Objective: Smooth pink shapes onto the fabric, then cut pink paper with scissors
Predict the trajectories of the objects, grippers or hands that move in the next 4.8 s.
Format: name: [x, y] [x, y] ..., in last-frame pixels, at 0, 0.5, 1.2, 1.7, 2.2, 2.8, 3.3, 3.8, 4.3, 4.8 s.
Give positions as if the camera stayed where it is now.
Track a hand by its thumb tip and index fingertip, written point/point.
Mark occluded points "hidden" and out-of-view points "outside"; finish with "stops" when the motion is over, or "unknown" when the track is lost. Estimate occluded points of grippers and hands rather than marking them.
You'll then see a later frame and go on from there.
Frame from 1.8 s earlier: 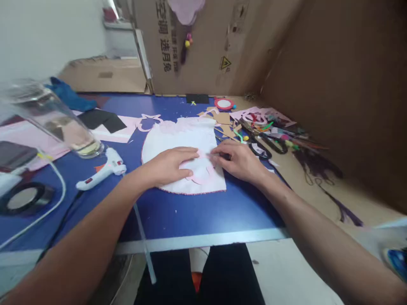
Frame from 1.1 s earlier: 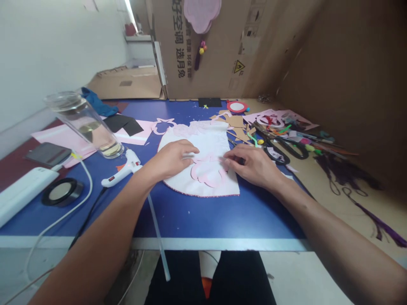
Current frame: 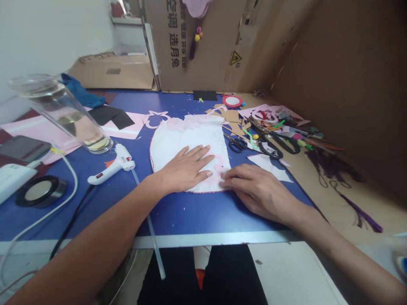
pink flower-shaped paper cutout: [213, 170] [217, 169] [198, 170] [186, 171] [208, 158] stops
left hand: [211, 173]/[215, 158] [211, 174]/[213, 156] [184, 139]/[182, 127] [181, 138]/[181, 129] [179, 136]/[179, 128] [180, 139]/[178, 130] [181, 139]/[181, 131] [181, 138]/[180, 131] [182, 140]/[180, 130] [219, 175]/[217, 155]
right hand: [233, 186]/[220, 190] [236, 186]/[225, 190] [198, 172]/[190, 153] [191, 180]/[182, 160] [207, 158]/[198, 134] [185, 188]/[178, 164] [189, 178]/[186, 151] [187, 182]/[186, 151] [183, 192]/[179, 161] [221, 113]/[214, 116]

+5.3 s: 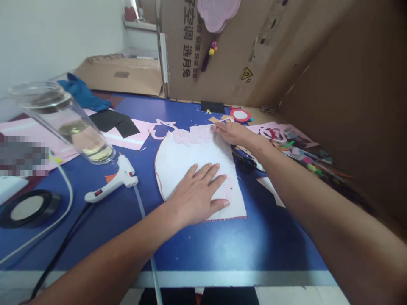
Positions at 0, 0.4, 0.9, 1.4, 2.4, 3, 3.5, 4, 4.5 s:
left hand: [230, 203]/[226, 177] [218, 183]/[213, 162] [200, 169]/[199, 154] [193, 158]/[190, 144] [192, 157]/[190, 146] [191, 156]/[189, 145] [195, 160]/[192, 146] [199, 169]/[197, 154] [199, 169]/[196, 155]
right hand: [215, 128]/[215, 130] [230, 164]/[224, 150] [236, 189]/[228, 167] [203, 192]/[200, 165] [196, 195]/[197, 165] [190, 204]/[190, 172] [230, 161]/[228, 138] [216, 164]/[219, 143] [213, 166]/[217, 146]

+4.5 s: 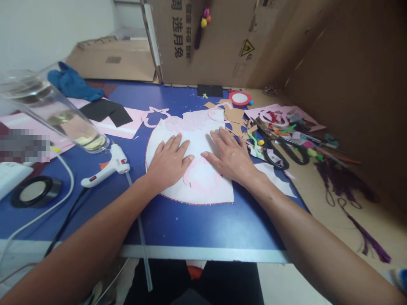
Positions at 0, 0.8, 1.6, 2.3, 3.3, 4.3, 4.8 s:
left hand: [190, 156]/[188, 142] [194, 162]/[190, 143] [182, 151]/[186, 138] [182, 151]/[188, 140] [185, 158]/[198, 159] [187, 161]/[198, 160] [187, 161]/[197, 161]
right hand: [203, 153]/[209, 132] [218, 161]/[222, 130] [222, 148]/[219, 136] [225, 145]/[220, 138] [219, 155]/[206, 153] [215, 160]/[203, 158] [214, 160]/[204, 158]

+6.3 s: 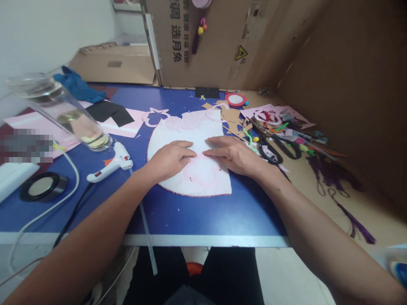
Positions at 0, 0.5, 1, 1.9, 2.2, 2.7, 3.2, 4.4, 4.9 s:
right hand: [212, 156]/[202, 155] [212, 156]/[202, 154] [218, 151]/[205, 150] [221, 144]/[210, 144] [221, 144]/[211, 144] [221, 144]/[211, 144] [220, 145]/[210, 146] [222, 148]/[208, 149] [220, 149]/[206, 151]

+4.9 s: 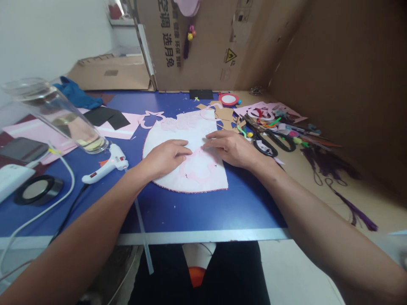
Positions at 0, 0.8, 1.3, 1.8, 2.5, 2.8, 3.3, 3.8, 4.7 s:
right hand: [215, 147]/[202, 148] [210, 151]/[199, 153] [208, 152]/[198, 153] [209, 154]/[196, 155] [207, 149]/[199, 148] [211, 145]/[202, 146] stops

